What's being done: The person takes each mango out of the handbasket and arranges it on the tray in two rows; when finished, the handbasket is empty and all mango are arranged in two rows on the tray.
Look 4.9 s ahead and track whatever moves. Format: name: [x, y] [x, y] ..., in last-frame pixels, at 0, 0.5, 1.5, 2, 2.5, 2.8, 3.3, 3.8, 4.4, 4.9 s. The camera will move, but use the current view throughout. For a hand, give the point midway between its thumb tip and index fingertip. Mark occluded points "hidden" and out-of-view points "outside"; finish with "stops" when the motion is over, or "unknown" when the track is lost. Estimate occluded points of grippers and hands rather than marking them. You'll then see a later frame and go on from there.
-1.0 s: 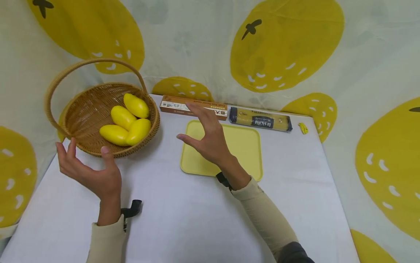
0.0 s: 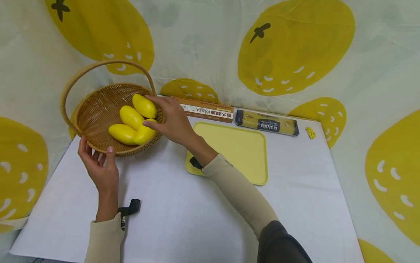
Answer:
yellow mango: [144, 106] [144, 106] [138, 103] [135, 105] [133, 103] [134, 104] [146, 104] [165, 106] [194, 115] [208, 124]
left hand: [100, 142] [106, 144] stops
right hand: [147, 110] [141, 106] [144, 106] [141, 108] [138, 106] [139, 107] [150, 107] [171, 108] [201, 117] [213, 124]

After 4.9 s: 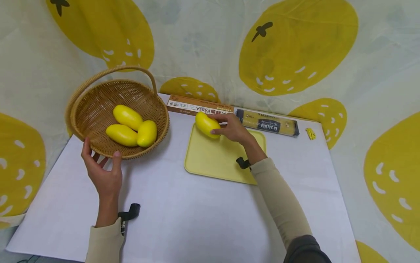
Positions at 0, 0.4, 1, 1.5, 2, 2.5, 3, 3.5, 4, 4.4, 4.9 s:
yellow mango: [147, 134] [147, 134] [147, 134] [147, 134] [147, 134] [147, 134] [145, 133] [145, 135] [139, 138] [134, 132] [138, 122]
right hand: [213, 124] [213, 124] [211, 121] [183, 118] [153, 120] [141, 128] [140, 130] [145, 135] [143, 137] [138, 130] [140, 119]

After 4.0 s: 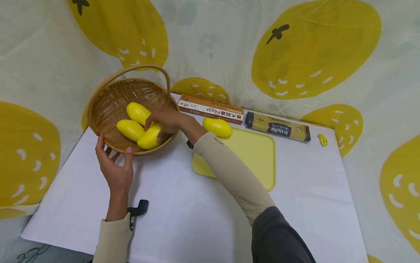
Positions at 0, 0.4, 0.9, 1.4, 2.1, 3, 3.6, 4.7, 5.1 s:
yellow mango: [150, 136] [146, 130] [151, 120] [170, 117] [209, 121] [247, 132] [252, 135] stops
right hand: [154, 136] [149, 128] [153, 117] [173, 114] [214, 119] [254, 128] [258, 131] [245, 119] [207, 118]

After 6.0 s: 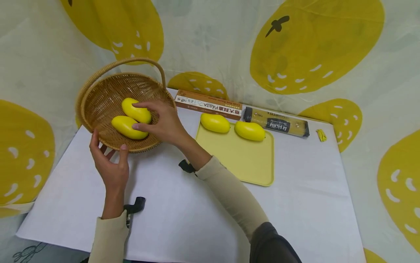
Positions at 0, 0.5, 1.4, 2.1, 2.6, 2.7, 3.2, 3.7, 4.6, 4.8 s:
yellow mango: [129, 127] [129, 127] [125, 130] [118, 128] [125, 122] [128, 121] [150, 120] [178, 123] [208, 137] [209, 137]
right hand: [136, 116] [122, 120] [125, 128] [119, 127] [127, 120] [130, 119] [150, 118] [181, 121] [210, 136] [212, 136]

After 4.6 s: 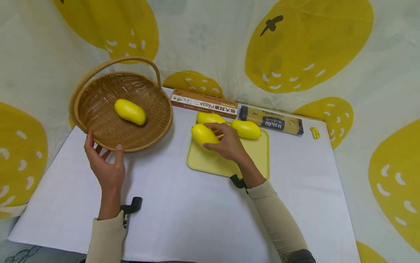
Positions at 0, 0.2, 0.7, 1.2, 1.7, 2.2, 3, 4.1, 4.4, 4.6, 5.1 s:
yellow mango: [205, 136] [206, 136] [205, 142] [209, 144] stops
yellow mango: [130, 112] [130, 112] [130, 112] [130, 112] [130, 112] [130, 112] [130, 112] [126, 112] [130, 122] [131, 122] [127, 125]
right hand: [207, 135] [208, 134] [207, 141] [205, 135] [176, 124] [141, 119] [123, 110] [124, 109] [127, 119] [128, 120] [123, 123]

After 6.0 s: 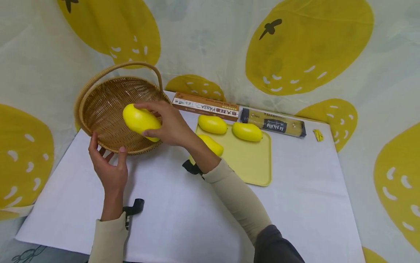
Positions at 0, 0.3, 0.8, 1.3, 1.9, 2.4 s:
yellow mango: [142, 121] [154, 124] [178, 127] [211, 126] [234, 134] [245, 144]
right hand: [142, 119] [154, 123] [181, 127] [216, 124] [240, 132] [250, 141]

